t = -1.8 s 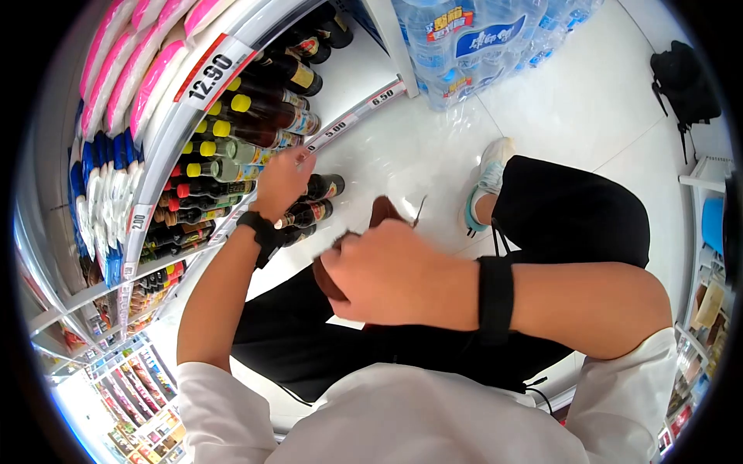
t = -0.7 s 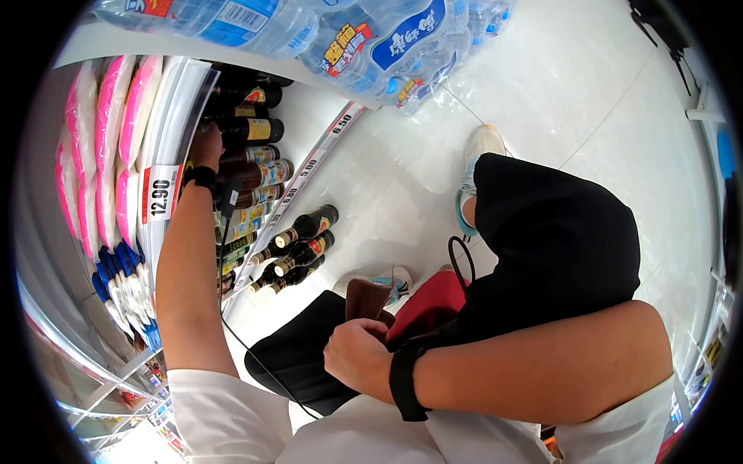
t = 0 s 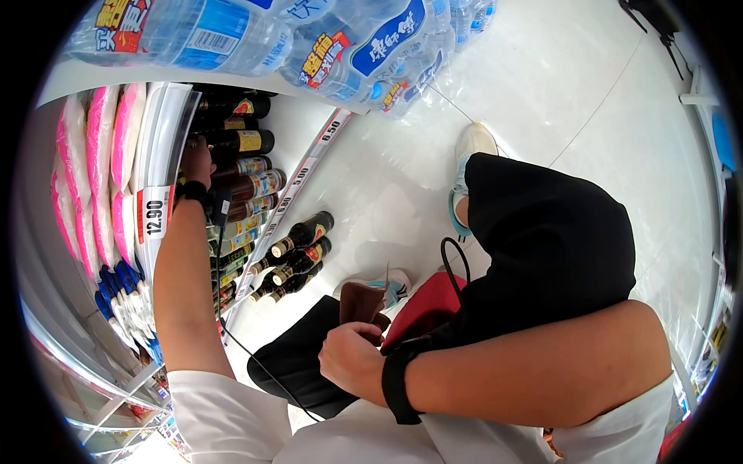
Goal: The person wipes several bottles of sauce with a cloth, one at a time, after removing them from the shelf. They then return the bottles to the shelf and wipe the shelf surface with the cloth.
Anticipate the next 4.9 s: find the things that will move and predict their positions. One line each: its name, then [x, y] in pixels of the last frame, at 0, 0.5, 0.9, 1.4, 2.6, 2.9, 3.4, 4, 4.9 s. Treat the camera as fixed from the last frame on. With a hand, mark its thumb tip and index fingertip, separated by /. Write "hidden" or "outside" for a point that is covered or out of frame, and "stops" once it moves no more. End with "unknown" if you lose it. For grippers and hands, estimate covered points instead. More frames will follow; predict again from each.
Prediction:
brown cloth: [361, 305] [358, 300] [376, 304] [382, 303] [384, 295] [388, 267] [314, 256] [331, 252] [332, 247]
dark sauce bottle with yellow label: [244, 143] [251, 136] [284, 178] [349, 230] [365, 232] stops
left hand: [203, 131]/[204, 140] [211, 130]/[207, 141] [238, 190]/[228, 194] [333, 246]/[319, 242] [354, 251]/[341, 245] [354, 256]/[339, 242] [318, 257]/[327, 251] [314, 264]/[321, 259] [323, 262]/[323, 257]
right hand: [360, 356]/[365, 350] [357, 351]/[359, 343] [373, 360]/[374, 350] [383, 356]/[383, 350] [378, 348]/[381, 340] [377, 319]/[383, 310] [329, 278]/[317, 263] [338, 265]/[331, 257] [319, 240]/[328, 239]

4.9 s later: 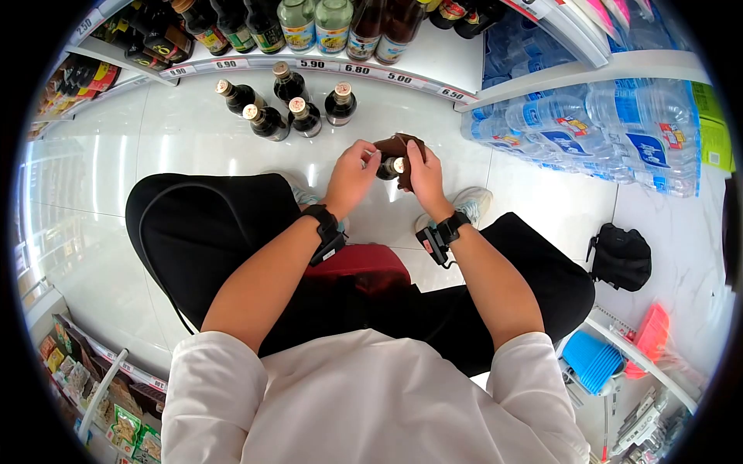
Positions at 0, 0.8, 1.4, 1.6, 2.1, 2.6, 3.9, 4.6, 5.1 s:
brown cloth: [401, 153] [400, 178] [395, 166] [392, 166] [397, 172] [396, 170] [411, 182] [397, 178] [393, 173]
dark sauce bottle with yellow label: [389, 166] [396, 171] [392, 171] [391, 173] [388, 173] [383, 169] [377, 173] [370, 177] [372, 178]
left hand: [376, 152]/[373, 147] [400, 163]/[396, 159] [400, 163]/[396, 161] [400, 163]/[396, 161] [400, 164]/[395, 163] [398, 163]/[394, 162] [401, 174]/[395, 163] [394, 169]/[386, 172] [395, 169]/[391, 171]
right hand: [410, 139]/[399, 144] [389, 185]/[399, 146] [378, 174]/[389, 150] [380, 174]/[394, 150] [383, 178]/[398, 146] [382, 180]/[397, 147] [392, 188]/[411, 161] [380, 186]/[395, 161] [378, 182]/[394, 159]

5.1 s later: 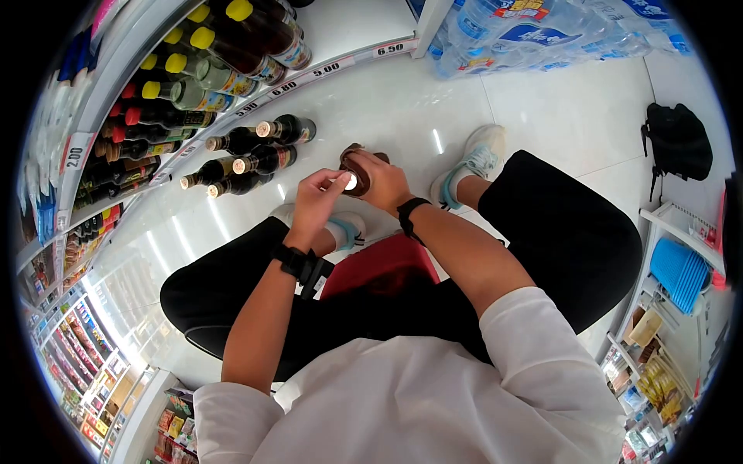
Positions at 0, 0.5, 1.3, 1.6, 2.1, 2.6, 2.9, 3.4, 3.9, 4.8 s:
brown cloth: [359, 171] [371, 171] [347, 157] [354, 156] [363, 186] [345, 180] [353, 181] [363, 179] [376, 172] [358, 183]
right hand: [349, 186]/[352, 157] [364, 188]/[361, 164] [335, 150]/[335, 160] [349, 139]/[342, 156] [379, 148]/[352, 155] [376, 185]/[345, 163] [381, 173]/[343, 162] [364, 158]/[351, 154] [379, 154]/[368, 155] [363, 159]/[337, 166]

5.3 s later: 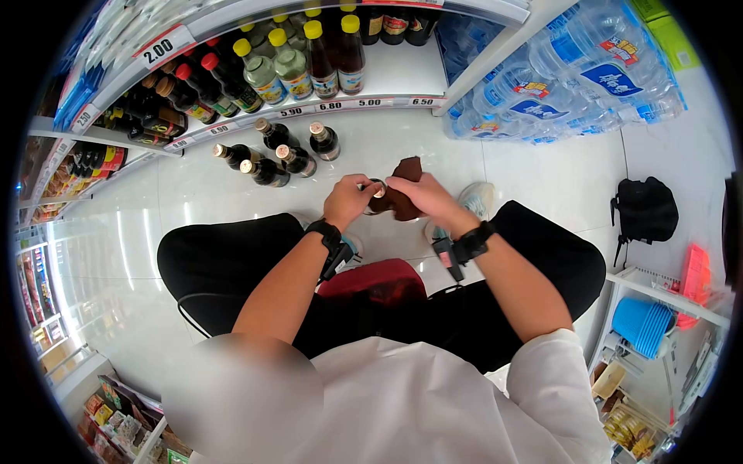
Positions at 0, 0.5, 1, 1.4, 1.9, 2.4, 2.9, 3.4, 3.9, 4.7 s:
brown cloth: [403, 190] [458, 91] [458, 96] [456, 102] [414, 179] [412, 231] [427, 216] [434, 212] stops
dark sauce bottle with yellow label: [377, 196] [378, 195] [361, 187] [337, 179] [331, 173] stops
dark sauce bottle with yellow label: [419, 26] [419, 26] [419, 26] [419, 26] [419, 26] [419, 26] [400, 31] hidden hidden [419, 40]
left hand: [377, 182]/[370, 186] [377, 192]/[384, 186] [360, 185]/[362, 178] [336, 177]/[339, 166] [331, 175]/[333, 168] [435, 46]/[420, 60] outside unknown
right hand: [390, 177]/[391, 186] [446, 100]/[455, 97] [452, 115]/[465, 104] [456, 126]/[470, 114] [417, 212]/[428, 189] [411, 272]/[410, 261] [431, 253]/[420, 235] [442, 250]/[423, 225] [443, 248]/[428, 230] [441, 252]/[432, 239]

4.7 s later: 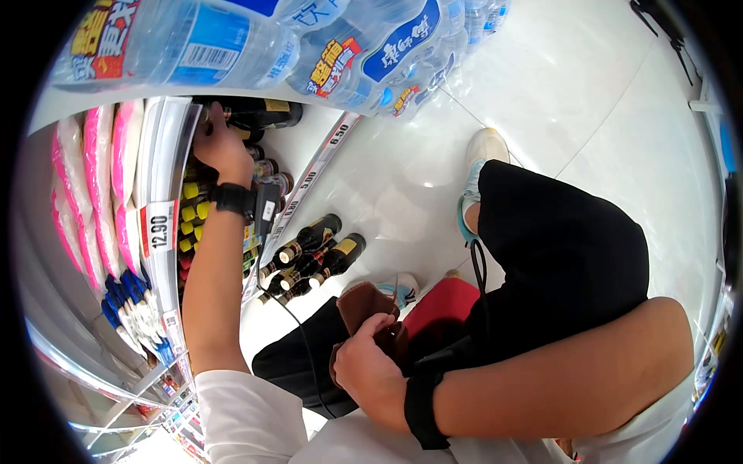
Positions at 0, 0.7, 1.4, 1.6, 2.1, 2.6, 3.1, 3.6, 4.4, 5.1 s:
brown cloth: [367, 317] [382, 326] [391, 319] [391, 318] [390, 334] [412, 326] [426, 328] [429, 326] [417, 339] [416, 345]
dark sauce bottle with yellow label: [262, 114] [360, 225] [385, 234] [387, 233] stops
left hand: [215, 102]/[219, 110] [336, 240]/[324, 230] [380, 251]/[364, 243] stops
right hand: [376, 357]/[373, 340] [395, 371]/[393, 350] [408, 365]/[403, 348] [406, 361]/[402, 344] [414, 347]/[401, 334] [427, 344]/[421, 325] [437, 348]/[432, 328] [438, 344]/[434, 324] [438, 359]/[420, 327] [433, 366]/[422, 334]

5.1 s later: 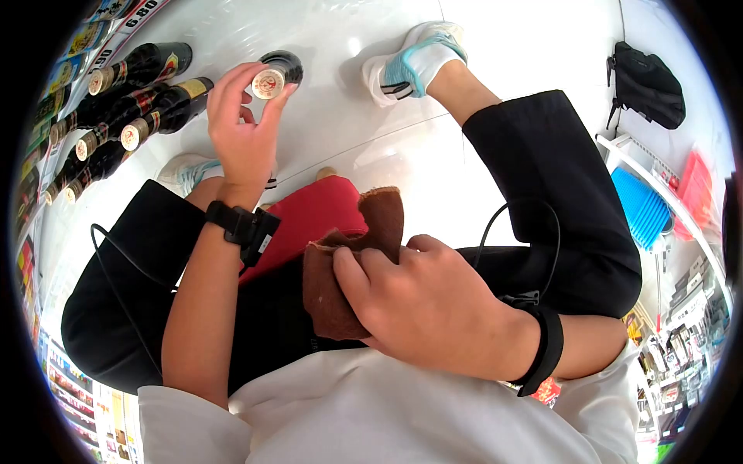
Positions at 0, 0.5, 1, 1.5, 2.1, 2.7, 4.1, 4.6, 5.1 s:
brown cloth: [345, 273] [338, 261] [246, 100] [254, 80] [252, 71] [294, 75] [307, 58] [296, 74] [293, 100]
dark sauce bottle with yellow label: [276, 73] [278, 74] hidden hidden [254, 101] [262, 85] hidden [282, 70] [295, 72]
left hand: [290, 85]/[269, 65] [290, 84]/[270, 65] [272, 98]/[254, 72] [267, 94]/[240, 68] [276, 92]/[260, 74] [285, 107]/[264, 78] [278, 9]/outside [280, 4]/[267, 3] [282, 11]/[265, 13]
right hand: [380, 310]/[364, 252] [366, 288]/[364, 257] [263, 170]/[235, 94] [225, 128]/[243, 77] [230, 72]/[249, 77] [264, 42]/[266, 51] [298, 53]/[279, 58] [306, 43]/[286, 54] [328, 70]/[270, 71]

